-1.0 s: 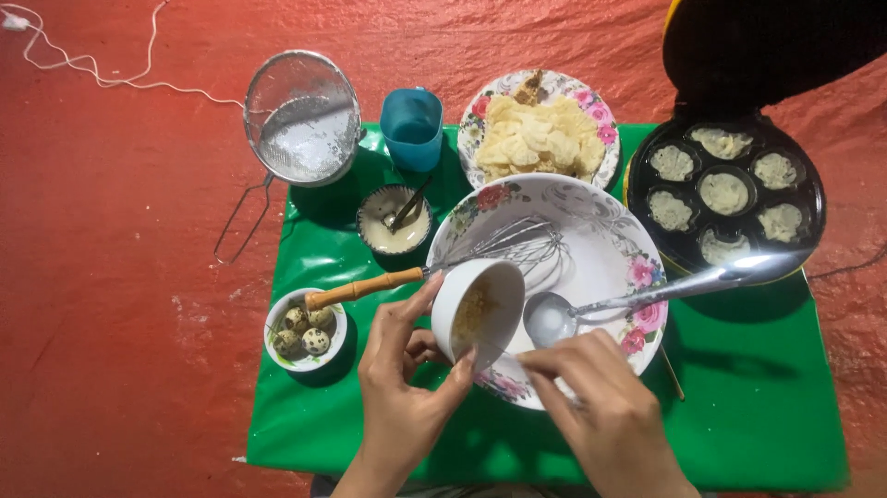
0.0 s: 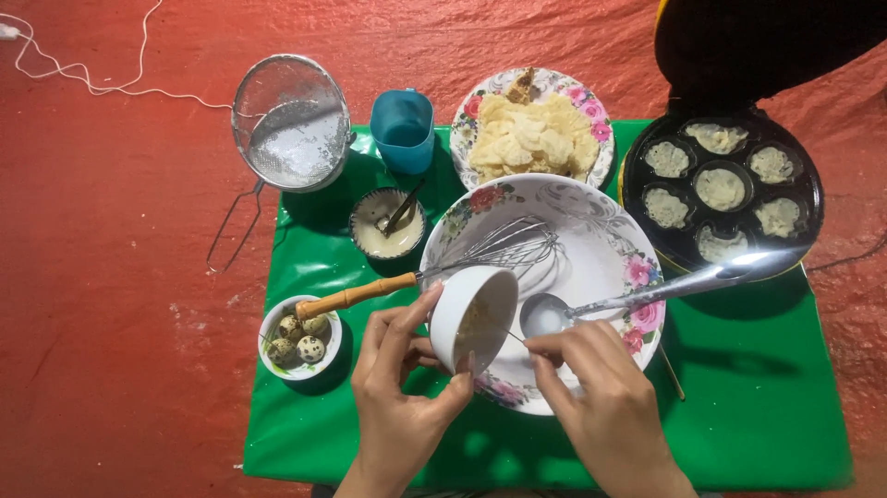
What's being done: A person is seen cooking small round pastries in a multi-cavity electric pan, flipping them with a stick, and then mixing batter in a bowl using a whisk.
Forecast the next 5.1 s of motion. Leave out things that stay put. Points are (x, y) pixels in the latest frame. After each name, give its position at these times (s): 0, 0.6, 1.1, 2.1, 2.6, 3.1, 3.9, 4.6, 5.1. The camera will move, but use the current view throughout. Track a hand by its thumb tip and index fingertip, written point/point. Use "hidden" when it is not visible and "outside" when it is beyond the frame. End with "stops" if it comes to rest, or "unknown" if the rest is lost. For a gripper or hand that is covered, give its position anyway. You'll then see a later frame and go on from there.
thin wooden toothpick: (514, 336) (511, 326) (507, 330) (500, 338) (498, 338) (516, 323) (530, 317) (527, 325) (513, 351)
left hand: (467, 359)/(439, 290) (465, 359)/(438, 294) (459, 352)/(427, 290) (461, 366)/(437, 298) (464, 358)/(435, 297) (469, 362)/(444, 299) (482, 370)/(456, 300) (476, 350)/(438, 283) (484, 361)/(448, 293)
right hand: (535, 353)/(530, 352) (527, 347)/(528, 347) (541, 341)/(540, 338) (522, 357)/(524, 357) (521, 358)/(517, 357) (539, 340)/(539, 334) (543, 322)/(558, 344) (549, 340)/(562, 346) (527, 361)/(533, 369)

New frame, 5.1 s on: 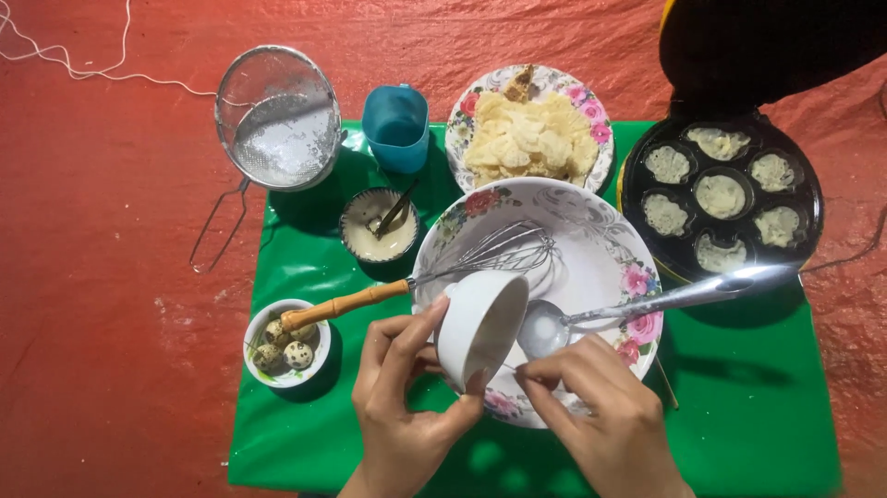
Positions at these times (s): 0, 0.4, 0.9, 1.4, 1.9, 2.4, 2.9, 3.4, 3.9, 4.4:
small white bowl with yellow filling: (482, 329) (475, 325) (473, 327) (472, 327) (476, 329) (475, 328) (468, 326) (468, 352) (349, 366) (243, 237)
thin wooden toothpick: (507, 367) (510, 352) (512, 335) (513, 334) (548, 313) (547, 325) (547, 336) (509, 347) (413, 379) (297, 233)
left hand: (477, 376)/(441, 306) (473, 369)/(434, 303) (473, 369)/(433, 306) (471, 367)/(433, 304) (475, 371)/(443, 307) (472, 367)/(433, 296) (458, 360)/(421, 292) (447, 383)/(427, 300) (300, 386)/(298, 311) (213, 261)/(220, 237)
right hand: (522, 377)/(528, 386) (549, 344)/(552, 348) (525, 347)/(534, 356) (530, 352)/(533, 356) (566, 336)/(574, 351) (550, 358)/(557, 351) (580, 339)/(582, 345) (544, 364)/(544, 362) (465, 418)/(466, 372) unknown

